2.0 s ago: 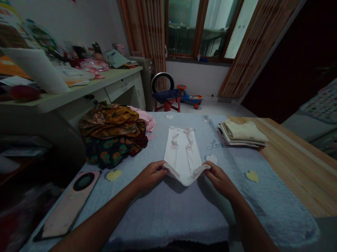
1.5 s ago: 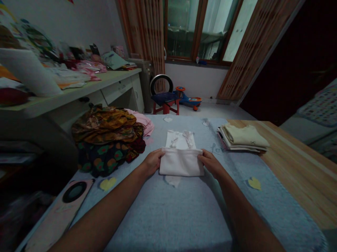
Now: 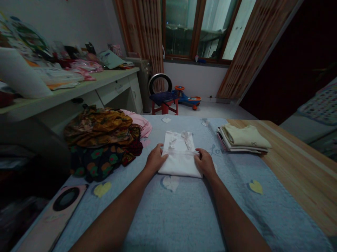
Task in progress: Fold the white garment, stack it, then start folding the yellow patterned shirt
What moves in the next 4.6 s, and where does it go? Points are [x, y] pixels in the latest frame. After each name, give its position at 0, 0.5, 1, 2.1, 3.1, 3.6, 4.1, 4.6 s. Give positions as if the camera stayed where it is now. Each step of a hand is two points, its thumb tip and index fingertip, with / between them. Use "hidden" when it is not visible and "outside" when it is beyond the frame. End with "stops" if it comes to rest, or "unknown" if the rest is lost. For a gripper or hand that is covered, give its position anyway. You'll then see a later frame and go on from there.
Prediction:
white garment: [180, 155] [180, 160] [180, 179] [180, 177] stops
left hand: [166, 156]/[165, 146] [166, 171]/[168, 167] [157, 221]/[164, 218] [187, 171]/[192, 172] [185, 171]/[188, 163] [172, 208]/[175, 204] [171, 205]/[172, 206] [174, 200]/[179, 199]
right hand: [196, 156]/[195, 151] [200, 170]/[195, 168] [207, 214]/[200, 213] [194, 208]/[187, 206] [192, 216]/[186, 197] [180, 164]/[176, 160] [173, 156]/[172, 156] [175, 156]/[172, 156]

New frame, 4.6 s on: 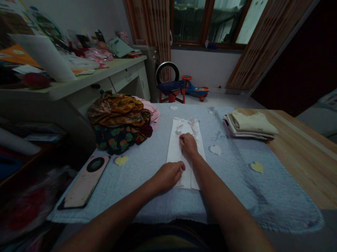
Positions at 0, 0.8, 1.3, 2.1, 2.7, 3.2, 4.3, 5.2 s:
left hand: [181, 172]/[185, 171] [178, 179]/[187, 172] [170, 165]/[174, 167] [181, 174]/[182, 172] [184, 179]/[196, 175] [185, 180]/[195, 183] [189, 194]/[197, 195] [189, 195]/[197, 194]
right hand: [182, 138]/[179, 138] [178, 141]/[175, 141] [175, 158]/[173, 149] [193, 164]/[188, 155] [196, 177]/[190, 165] [196, 153]/[192, 146] [195, 178]/[190, 165] [194, 143]/[191, 141]

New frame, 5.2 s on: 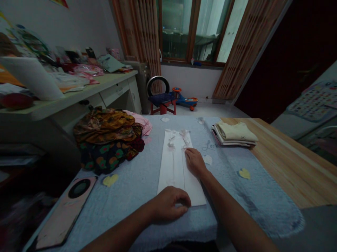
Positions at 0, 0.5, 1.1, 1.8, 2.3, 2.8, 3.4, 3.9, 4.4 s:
left hand: [184, 212]/[191, 209] [192, 185]/[193, 171] [192, 186]/[193, 172] [191, 186]/[193, 172] [191, 186]/[193, 175] [188, 202]/[196, 199] [189, 201]/[191, 201] [189, 210]/[190, 211] [177, 189]/[178, 192]
right hand: [186, 154]/[183, 153] [188, 150]/[185, 146] [188, 142]/[187, 137] [190, 140]/[189, 133] [191, 150]/[190, 145] [187, 166]/[184, 158] [185, 166]/[184, 156] [183, 168]/[182, 156] [176, 149]/[177, 150]

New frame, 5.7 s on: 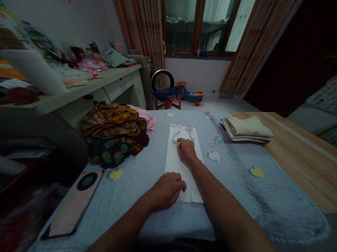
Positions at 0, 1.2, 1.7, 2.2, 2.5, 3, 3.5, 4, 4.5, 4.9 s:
left hand: [178, 191]/[185, 192] [180, 191]/[181, 185] [180, 184]/[177, 187] [169, 166]/[174, 161] [168, 166]/[173, 160] [177, 171]/[181, 163] [179, 185]/[183, 171] [178, 212]/[182, 192] [177, 204]/[180, 196] [176, 200]/[181, 191]
right hand: [179, 146]/[177, 142] [167, 155]/[167, 145] [168, 158]/[167, 147] [169, 180]/[169, 162] [169, 200]/[169, 174] [194, 183]/[186, 174] [197, 192]/[191, 186] [199, 206]/[195, 200] [197, 194]/[193, 195] [199, 192]/[194, 190]

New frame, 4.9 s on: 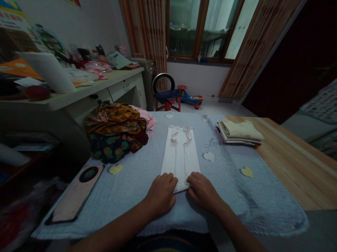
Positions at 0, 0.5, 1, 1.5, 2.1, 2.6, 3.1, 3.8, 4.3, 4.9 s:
white garment: [181, 158] [181, 160] [181, 147] stops
left hand: [171, 195]/[176, 187] [160, 188]/[170, 186] [172, 150]/[175, 149] [172, 148]/[176, 144] [168, 142]/[167, 137] [179, 161]/[181, 151] [180, 154]/[181, 145] [171, 143]/[171, 137] [179, 148]/[179, 139] [168, 166]/[177, 156]
right hand: [193, 188]/[188, 186] [204, 186]/[197, 182] [196, 153]/[194, 154] [194, 146]/[192, 147] [196, 145]/[196, 142] [185, 153]/[183, 144] [186, 153]/[184, 143] [185, 154]/[184, 145] [185, 153]/[183, 148] [193, 163]/[186, 158]

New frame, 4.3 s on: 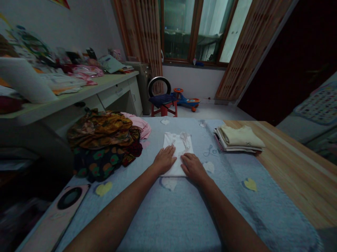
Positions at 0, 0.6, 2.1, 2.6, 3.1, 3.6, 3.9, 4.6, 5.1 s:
left hand: [175, 158]/[176, 148] [164, 181]/[173, 169] [157, 167]/[164, 160] [165, 163]/[169, 159] [166, 163]/[168, 167] [170, 150]/[172, 150] [168, 144]/[170, 146] [166, 145]/[164, 145] [174, 148]/[176, 143]
right hand: [182, 165]/[180, 159] [191, 176]/[184, 170] [192, 167]/[188, 160] [193, 164]/[188, 158] [197, 165]/[194, 166] [193, 156]/[189, 155] [191, 148]/[189, 149] [192, 148]/[192, 144] [192, 149]/[194, 143]

